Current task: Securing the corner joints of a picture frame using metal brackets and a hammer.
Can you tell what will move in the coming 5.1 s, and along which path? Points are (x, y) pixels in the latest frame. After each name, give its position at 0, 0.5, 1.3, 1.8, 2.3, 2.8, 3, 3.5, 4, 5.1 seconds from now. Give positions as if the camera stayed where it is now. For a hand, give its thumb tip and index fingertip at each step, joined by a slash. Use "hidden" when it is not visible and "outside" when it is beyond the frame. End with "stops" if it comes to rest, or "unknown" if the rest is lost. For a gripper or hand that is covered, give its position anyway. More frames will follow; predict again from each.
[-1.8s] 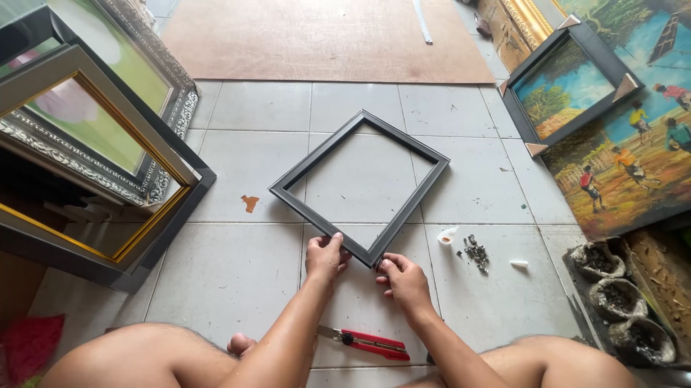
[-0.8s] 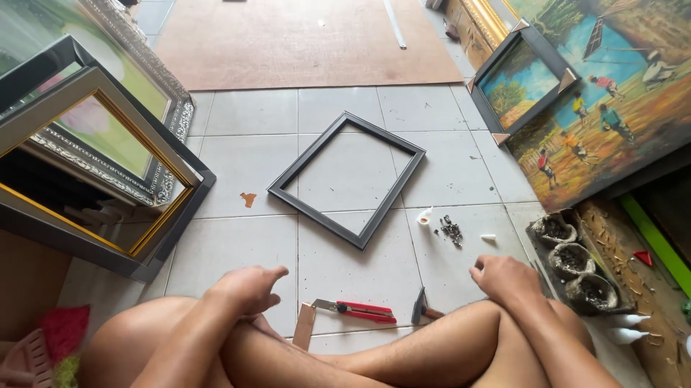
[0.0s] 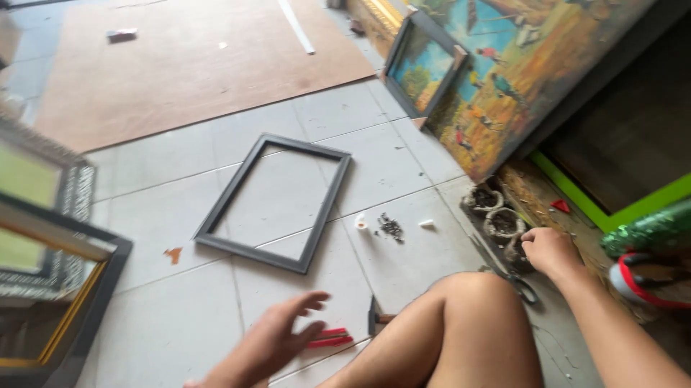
pinch of small metal brackets: hidden hidden hidden (541, 248) (543, 245) (421, 212) (394, 227) (395, 232) (395, 232) hidden
left hand: (321, 330)/(327, 299) (531, 286)/(510, 260) (535, 292)/(521, 279) (491, 254)/(484, 242) (447, 251)/(427, 245) (413, 261)/(385, 260) (416, 260)/(380, 258) (422, 260)/(388, 255) (396, 264)/(386, 256) (302, 300)/(301, 274)
right hand: (529, 247)/(524, 243) (535, 260)/(543, 258) (547, 263)/(548, 262) (539, 263)/(540, 259) (541, 250)/(542, 240) (418, 214)/(420, 204) (394, 237)/(395, 230) (414, 237)/(408, 230) (412, 247)/(403, 247) (386, 243)/(381, 238)

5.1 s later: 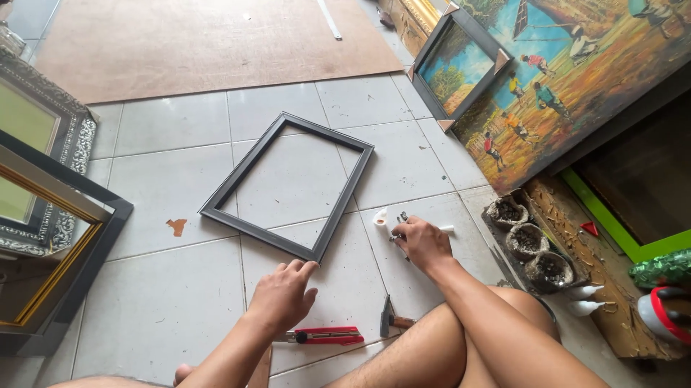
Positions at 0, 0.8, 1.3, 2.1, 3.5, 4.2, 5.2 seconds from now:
wooden-handled hammer: (397, 321) (397, 321) (397, 321) (397, 321) (379, 265) (347, 265) (345, 265)
small metal corner bracket: hidden (327, 242) (309, 240) (308, 244) hidden hidden hidden
left hand: (311, 291)/(312, 263) (309, 305)/(310, 289) (310, 299)/(306, 286) (311, 302)/(307, 286) (313, 283)/(310, 273) (306, 300)/(307, 286) (322, 308)/(302, 301)
right hand: (401, 240)/(396, 234) (332, 245)/(328, 242) (315, 242)/(309, 240) (312, 244)/(309, 235) (349, 266)/(354, 253) (327, 253)/(316, 236) (325, 256)/(308, 236)

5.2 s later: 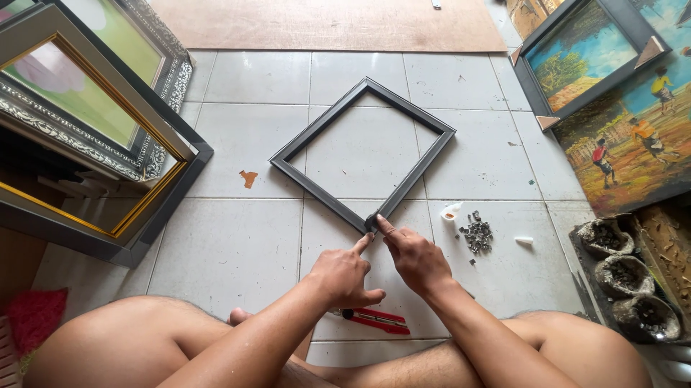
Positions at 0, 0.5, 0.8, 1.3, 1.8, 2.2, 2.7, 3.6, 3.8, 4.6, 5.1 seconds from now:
wooden-handled hammer: (410, 253) (414, 242) (413, 254) (414, 249) (414, 258) (413, 259) (416, 245) (414, 259) (417, 249) (414, 261) (443, 270)
right hand: (390, 238)/(376, 215) (396, 234)/(389, 208) (391, 242)/(381, 218) (394, 239)/(385, 213) (392, 243)/(381, 220) (390, 246)/(377, 222) (395, 236)/(389, 206) (393, 246)/(383, 221) (393, 239)/(390, 209) (390, 247)/(387, 223) (424, 265)/(423, 258)

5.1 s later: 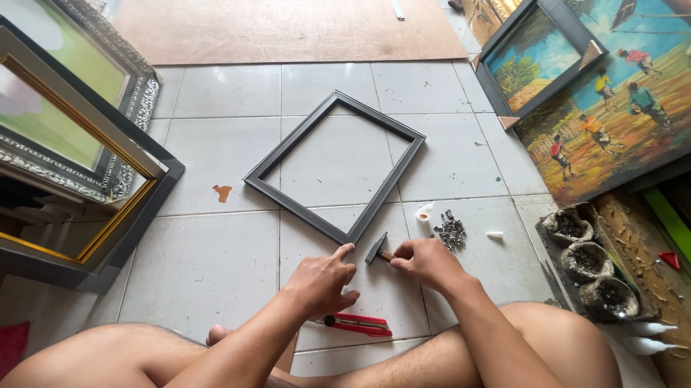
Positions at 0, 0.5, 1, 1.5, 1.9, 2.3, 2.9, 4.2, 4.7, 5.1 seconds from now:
small metal corner bracket: hidden hidden (443, 242) (426, 245) (365, 241) (361, 229) (351, 239) (354, 233) (349, 242) (347, 243)
left hand: (351, 293)/(340, 286) (348, 282)/(348, 278) (347, 282)/(349, 276) (347, 283)/(352, 275) (347, 283)/(349, 274) (350, 289)/(341, 285) (350, 286)/(344, 281) (350, 294)/(338, 291) stops
right hand: (397, 266)/(397, 260) (450, 246)/(448, 243) (448, 245)/(445, 240) (428, 248)/(429, 247) (367, 246)/(364, 239) (364, 232)/(354, 225) (355, 243)/(346, 222) (358, 234)/(356, 234) (353, 241)/(351, 239) (351, 243)/(348, 243)

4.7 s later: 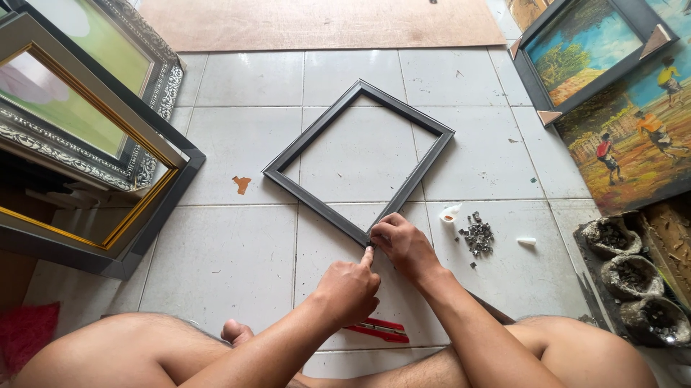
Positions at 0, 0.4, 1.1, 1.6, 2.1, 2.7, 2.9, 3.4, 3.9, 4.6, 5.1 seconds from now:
wooden-handled hammer: (447, 285) (447, 285) (447, 285) (447, 285) (424, 256) (421, 269) (423, 260) (420, 265) (421, 269) (423, 268) (418, 262)
left hand: (367, 294)/(358, 290) (367, 293)/(359, 291) (368, 293)/(358, 291) (367, 296)/(356, 291) (366, 303)/(355, 290) (374, 313)/(351, 297) stops
right hand: (375, 240)/(373, 237) (373, 241)/(370, 241) (374, 241)/(370, 238) (405, 244)/(413, 240) (401, 242)/(405, 226) (388, 249)/(383, 231) (393, 236)/(387, 210) (387, 243)/(378, 223) (387, 247)/(380, 226) (389, 245)/(384, 226) (387, 243)/(377, 217)

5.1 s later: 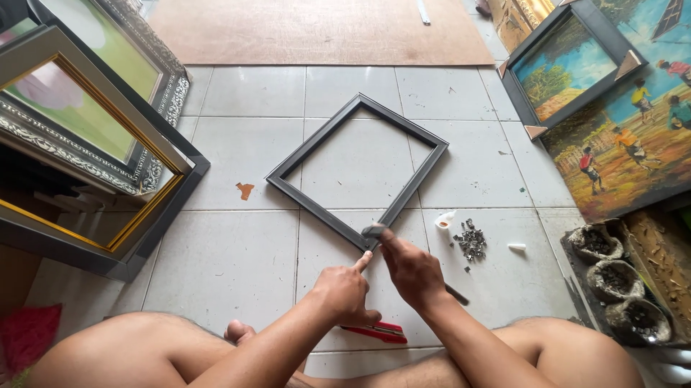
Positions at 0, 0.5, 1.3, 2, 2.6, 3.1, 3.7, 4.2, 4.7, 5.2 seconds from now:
dark gray picture frame: (356, 172) (356, 172) (356, 172) (356, 172) (357, 175) (351, 186) (344, 188) (341, 177) (346, 158) (342, 156)
wooden-handled hammer: (415, 265) (415, 273) (416, 273) (416, 273) (421, 292) (403, 301) stops
left hand: (375, 316)/(349, 300) (375, 317)/(349, 302) (375, 314)/(351, 301) (376, 315)/(352, 301) (349, 269)/(363, 240) (368, 277)/(357, 239) (344, 269)/(342, 256) (251, 216)/(270, 202) (345, 199)/(368, 213) (345, 210)/(341, 208)
right hand: (384, 247)/(375, 222) (382, 251)/(377, 232) (384, 252)/(381, 233) (384, 250)/(381, 232) (404, 303)/(399, 293) (386, 247)/(382, 256) (389, 244)/(380, 247) (439, 206)/(418, 226) (405, 213)/(373, 243) (364, 260)/(378, 227)

